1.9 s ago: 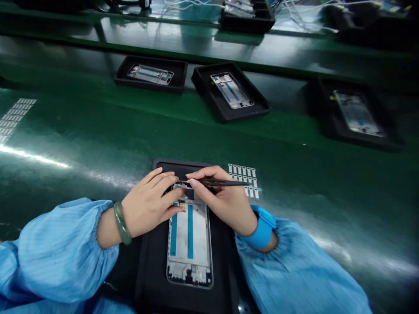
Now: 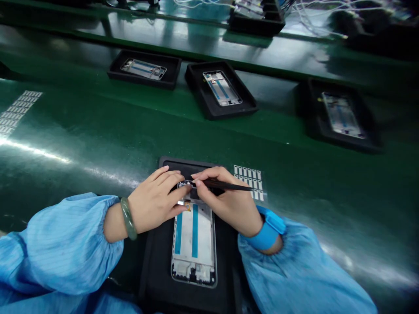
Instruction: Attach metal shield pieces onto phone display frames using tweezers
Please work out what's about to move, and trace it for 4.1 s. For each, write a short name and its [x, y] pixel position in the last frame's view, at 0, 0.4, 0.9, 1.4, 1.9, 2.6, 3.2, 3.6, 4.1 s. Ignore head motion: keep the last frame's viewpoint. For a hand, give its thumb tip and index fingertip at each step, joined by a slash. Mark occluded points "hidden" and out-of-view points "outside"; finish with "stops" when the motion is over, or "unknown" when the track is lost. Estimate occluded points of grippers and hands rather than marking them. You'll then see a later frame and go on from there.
black tweezers: [223, 185] [221, 183] [215, 183] [222, 181] [240, 178] [236, 196] [239, 135] [292, 123] [306, 190]
black tray with phone display frame: [193, 237] [193, 237] [193, 237] [193, 237] [193, 237] [191, 231] [235, 113] [227, 86] [227, 86]
black tray with phone display frame: [221, 89] [221, 89] [221, 89] [221, 89] [221, 89] [202, 80] [191, 110] [199, 215] [191, 225]
left hand: [187, 207]/[190, 188] [187, 207]/[191, 188] [189, 207]/[191, 187] [188, 209]/[191, 188] [189, 206]/[188, 191] [190, 108]/[191, 105] [146, 163]/[150, 158] [144, 267]/[152, 259] [180, 279]/[171, 274]
right hand: [198, 182]/[196, 179] [200, 180]/[197, 178] [199, 180]/[195, 178] [197, 177]/[198, 175] [213, 173]/[211, 173] [234, 190]/[217, 187] [242, 137]/[237, 129] [276, 123]/[266, 120] [287, 179]/[284, 181]

